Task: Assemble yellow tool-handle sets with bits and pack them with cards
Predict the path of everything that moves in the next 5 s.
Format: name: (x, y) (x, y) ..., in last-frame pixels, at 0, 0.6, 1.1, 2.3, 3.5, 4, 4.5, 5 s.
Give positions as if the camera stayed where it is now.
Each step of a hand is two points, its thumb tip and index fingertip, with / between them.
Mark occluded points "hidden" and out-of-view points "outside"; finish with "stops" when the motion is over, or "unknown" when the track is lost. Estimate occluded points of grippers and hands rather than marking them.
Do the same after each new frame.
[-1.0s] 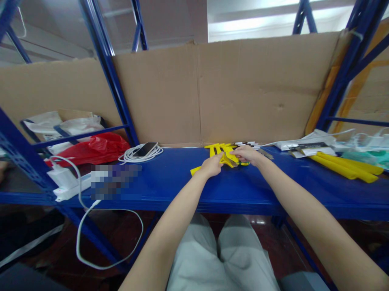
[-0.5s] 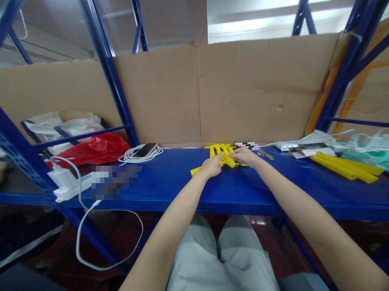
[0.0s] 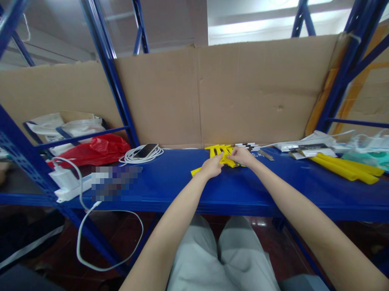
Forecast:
left hand: (222, 165)/(224, 153) (222, 164)/(227, 157) (222, 164)/(226, 158) (224, 165)/(229, 158) (228, 167)/(231, 162) stops
right hand: (227, 156)/(233, 157) (232, 151)/(235, 154) (262, 152)/(263, 151) (265, 158)/(260, 153) (259, 157)/(257, 157) (249, 155)/(247, 157) (231, 156)/(230, 159) (230, 157)/(229, 160)

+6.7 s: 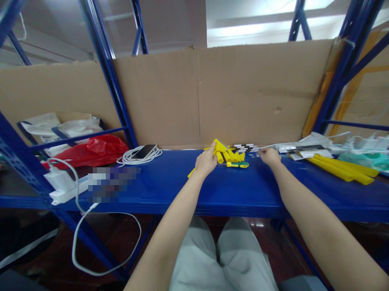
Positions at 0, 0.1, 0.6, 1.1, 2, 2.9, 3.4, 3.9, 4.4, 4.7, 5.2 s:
yellow plastic scraper handle: (206, 158) (209, 158) (210, 166) (211, 175) stops
green and yellow screwdriver: (238, 165) (238, 165) (238, 165) (238, 165) (238, 165) (238, 165) (238, 165) (238, 165) (236, 163) (237, 152) (240, 142)
left hand: (214, 155)/(215, 142) (215, 153)/(215, 140) (218, 153)/(218, 150) (221, 160)/(220, 158) (221, 160)/(220, 157) (222, 161)/(222, 158) (221, 161)/(221, 158) (215, 158)/(214, 156) stops
right hand: (260, 152)/(257, 152) (262, 156)/(258, 154) (258, 157)/(255, 157) (256, 159)/(254, 156) (230, 154)/(228, 156) (225, 155)/(225, 158) (223, 155)/(223, 152) (236, 158)/(238, 161) (240, 163)/(240, 160) (240, 145)/(243, 147) (246, 133)/(249, 137)

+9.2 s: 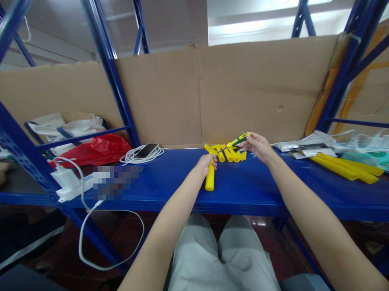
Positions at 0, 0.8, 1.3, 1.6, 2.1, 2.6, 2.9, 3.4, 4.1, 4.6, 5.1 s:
right hand: (244, 134)/(243, 136) (244, 133)/(243, 135) (245, 132)/(244, 135) (244, 134)/(244, 136) (245, 132)/(243, 135) (243, 133)/(247, 138) (244, 133)/(243, 135) (243, 133)/(247, 137) (242, 134)/(247, 141) (242, 135)/(250, 145) (244, 137)/(248, 147)

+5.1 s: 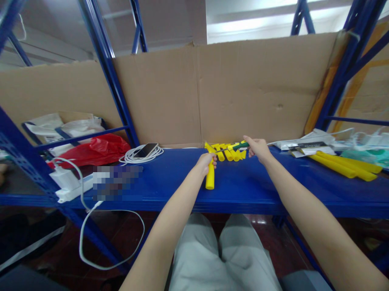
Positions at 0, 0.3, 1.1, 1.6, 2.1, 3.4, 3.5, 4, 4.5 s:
green and yellow screwdriver: (239, 146) (239, 147) (239, 146) (244, 141) (235, 155) (230, 163) stops
right hand: (243, 136)/(247, 146) (243, 137)/(247, 146) (245, 137)/(249, 144) (251, 133)/(254, 142) (238, 146)/(242, 155) (260, 157)/(254, 153) (258, 157)/(252, 153) (255, 157)/(255, 158) (231, 154)/(230, 155)

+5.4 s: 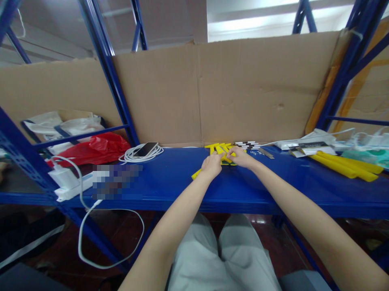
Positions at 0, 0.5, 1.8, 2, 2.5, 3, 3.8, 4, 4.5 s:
yellow plastic scraper handle: (208, 166) (208, 166) (214, 163) (214, 163) (215, 165) stops
left hand: (218, 161)/(224, 154) (218, 161)/(224, 154) (219, 164)/(226, 150) (219, 164)/(226, 150) (220, 165)/(225, 149) (222, 162)/(221, 144) stops
right hand: (228, 156)/(227, 158) (228, 156)/(227, 159) (233, 148)/(231, 146) (232, 148)/(231, 147) (229, 146)/(229, 145) (266, 152)/(263, 149) (263, 155)/(260, 154) (261, 154)/(260, 154) (258, 157)/(257, 156)

